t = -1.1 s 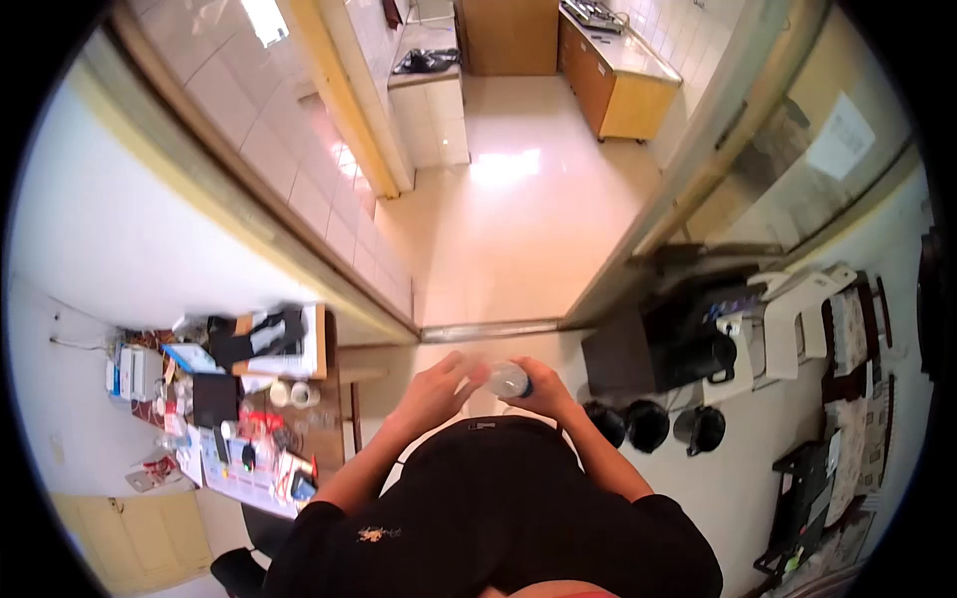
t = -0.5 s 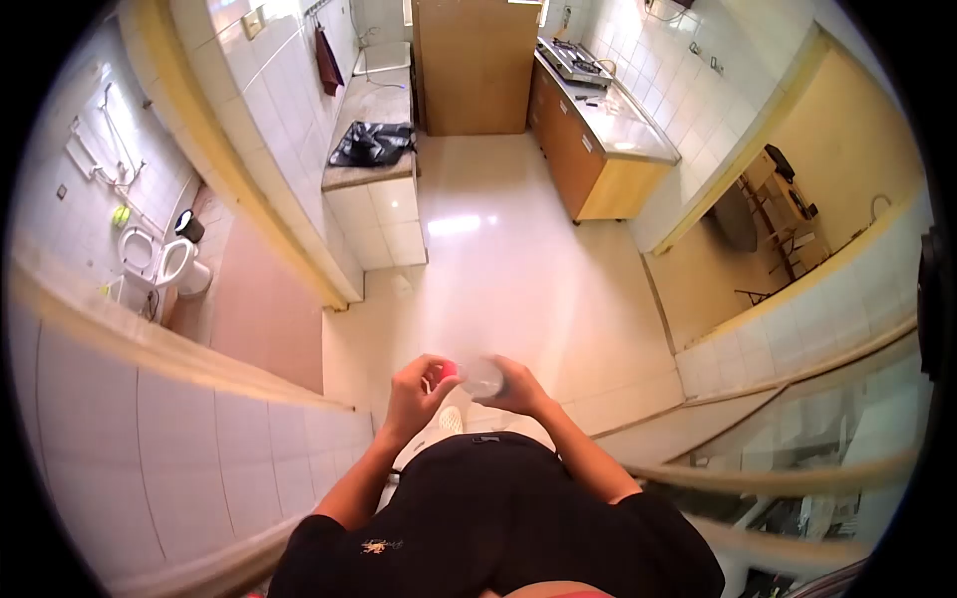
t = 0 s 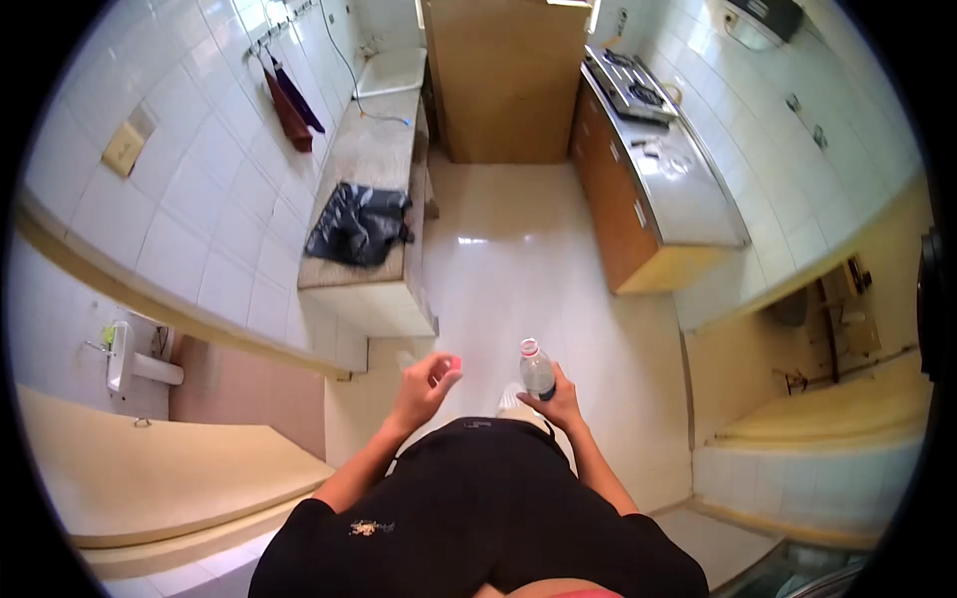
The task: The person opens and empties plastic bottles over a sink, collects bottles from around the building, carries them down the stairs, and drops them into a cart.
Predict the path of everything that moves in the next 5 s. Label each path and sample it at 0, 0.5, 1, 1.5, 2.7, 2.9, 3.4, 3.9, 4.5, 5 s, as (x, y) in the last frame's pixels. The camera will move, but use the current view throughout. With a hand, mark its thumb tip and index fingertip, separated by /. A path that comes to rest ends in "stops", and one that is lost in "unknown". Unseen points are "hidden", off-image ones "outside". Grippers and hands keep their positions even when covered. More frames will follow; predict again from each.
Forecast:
clear plastic water bottle: (538, 374) (520, 165) (481, 88) (432, 73) (415, 68) (415, 67) (414, 68) (412, 66) (406, 66) (394, 52)
red bottle cap: (455, 363) (452, 157) (436, 80) (420, 61) (405, 49) stops
left hand: (461, 372)/(454, 364) (456, 156)/(452, 159) (440, 77)/(437, 82) (424, 58)/(420, 63) (407, 47)/(404, 51) stops
right hand: (519, 393)/(538, 366) (505, 173)/(517, 163) (475, 93)/(481, 88) (428, 73)/(432, 75) (407, 67)/(412, 73) (407, 66)/(411, 72) (405, 66)/(410, 72) (403, 64)/(408, 71) (399, 63)/(400, 69) (393, 46)/(388, 51)

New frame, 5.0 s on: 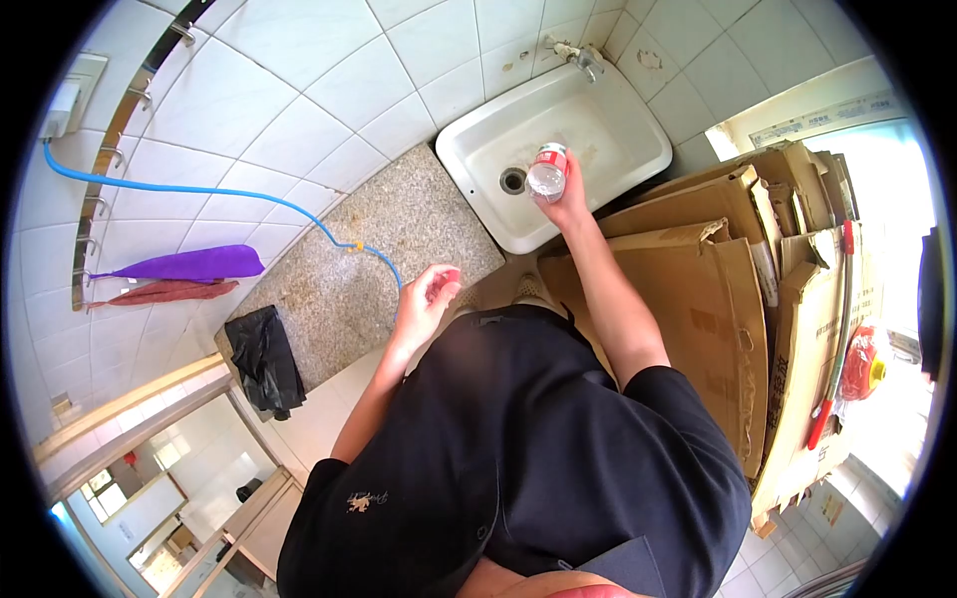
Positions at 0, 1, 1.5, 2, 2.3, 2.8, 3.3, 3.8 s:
clear plastic water bottle: (549, 170) (538, 208) (483, 269) (398, 396) (363, 487) (326, 539) (253, 537) (230, 534)
red bottle cap: (452, 277) (434, 275) (411, 269) (365, 432) (363, 510) (336, 556) (259, 557) (234, 551)
left hand: (458, 283)/(455, 273) (440, 289)/(439, 268) (420, 282)/(412, 259) (373, 435)/(363, 425) (365, 513)/(363, 508) (338, 557)/(335, 555) (260, 555)/(256, 556) (234, 550)/(231, 549)
right hand: (570, 149)/(542, 152) (531, 202)/(551, 192) (484, 285)/(486, 242) (421, 391)/(383, 393) (374, 478)/(349, 489) (331, 536)/(318, 541) (258, 536)/(248, 538) (235, 535)/(225, 535)

